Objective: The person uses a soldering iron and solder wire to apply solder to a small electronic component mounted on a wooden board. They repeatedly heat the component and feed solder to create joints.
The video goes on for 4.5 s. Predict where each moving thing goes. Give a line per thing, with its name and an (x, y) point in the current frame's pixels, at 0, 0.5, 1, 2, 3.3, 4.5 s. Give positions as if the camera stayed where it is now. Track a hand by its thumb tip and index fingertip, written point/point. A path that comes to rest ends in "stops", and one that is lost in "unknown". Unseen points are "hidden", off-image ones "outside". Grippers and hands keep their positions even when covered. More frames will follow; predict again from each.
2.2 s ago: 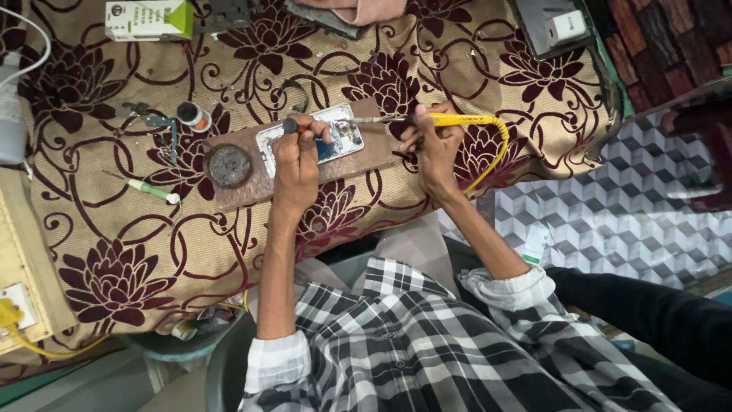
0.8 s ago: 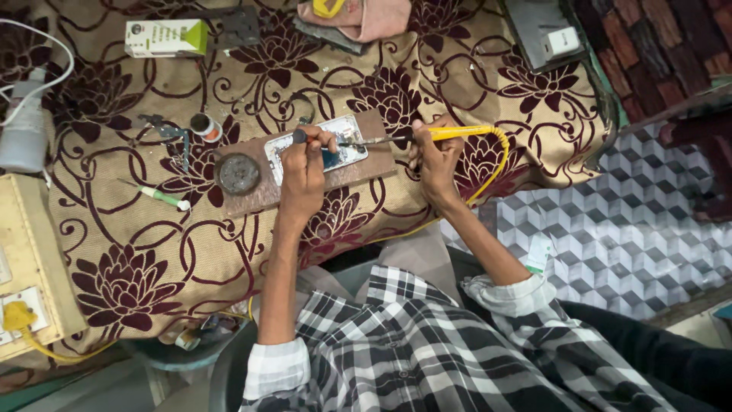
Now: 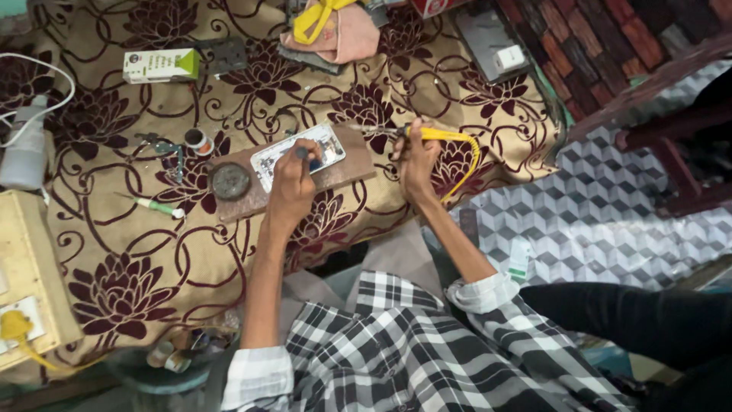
yellow soldering iron: (422, 133) (430, 129) (415, 130) (414, 137) (401, 143) (410, 135)
orange screwdriver with gray cap: (310, 154) (302, 148) (296, 144) (297, 131) (280, 132) (285, 140)
left hand: (306, 153)/(315, 156) (303, 142)/(309, 150) (297, 141)/(309, 147) (297, 134)/(310, 138) (284, 132)/(289, 119) (291, 161)/(272, 120)
right hand: (417, 124)/(410, 137) (438, 121)/(427, 141) (403, 119)/(407, 123) (409, 124)/(409, 133) (390, 131)/(392, 143) (401, 124)/(400, 134)

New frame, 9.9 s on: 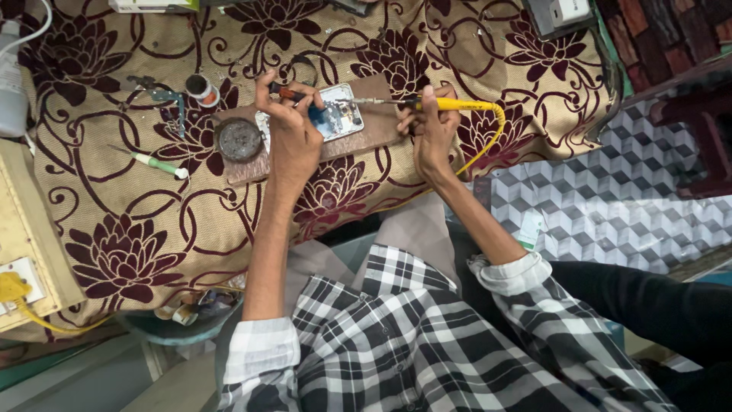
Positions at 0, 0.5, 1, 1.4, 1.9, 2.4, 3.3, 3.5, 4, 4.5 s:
yellow soldering iron: (436, 103) (432, 100) (432, 103) (439, 101) (442, 102) (441, 105) (429, 106) (425, 107) stops
orange screwdriver with gray cap: (295, 95) (296, 95) (295, 94) (297, 95) (305, 92) (294, 118) (289, 123) (292, 121) (289, 122) (295, 119)
left hand: (301, 103)/(275, 71) (299, 108)/(281, 73) (301, 103)/(280, 70) (301, 110)/(277, 67) (306, 104)/(302, 81) (306, 130)/(313, 122) (301, 125)/(286, 118) (299, 128)/(282, 116) (295, 125)/(274, 110) (300, 120)/(283, 115)
right hand: (430, 91)/(427, 102) (425, 88)/(422, 100) (422, 89)/(420, 103) (435, 88)/(430, 95) (436, 98)/(432, 95) (437, 94)/(432, 95) (426, 98)/(415, 100) (418, 97)/(416, 105) (409, 99)/(404, 110) (409, 97)/(409, 106)

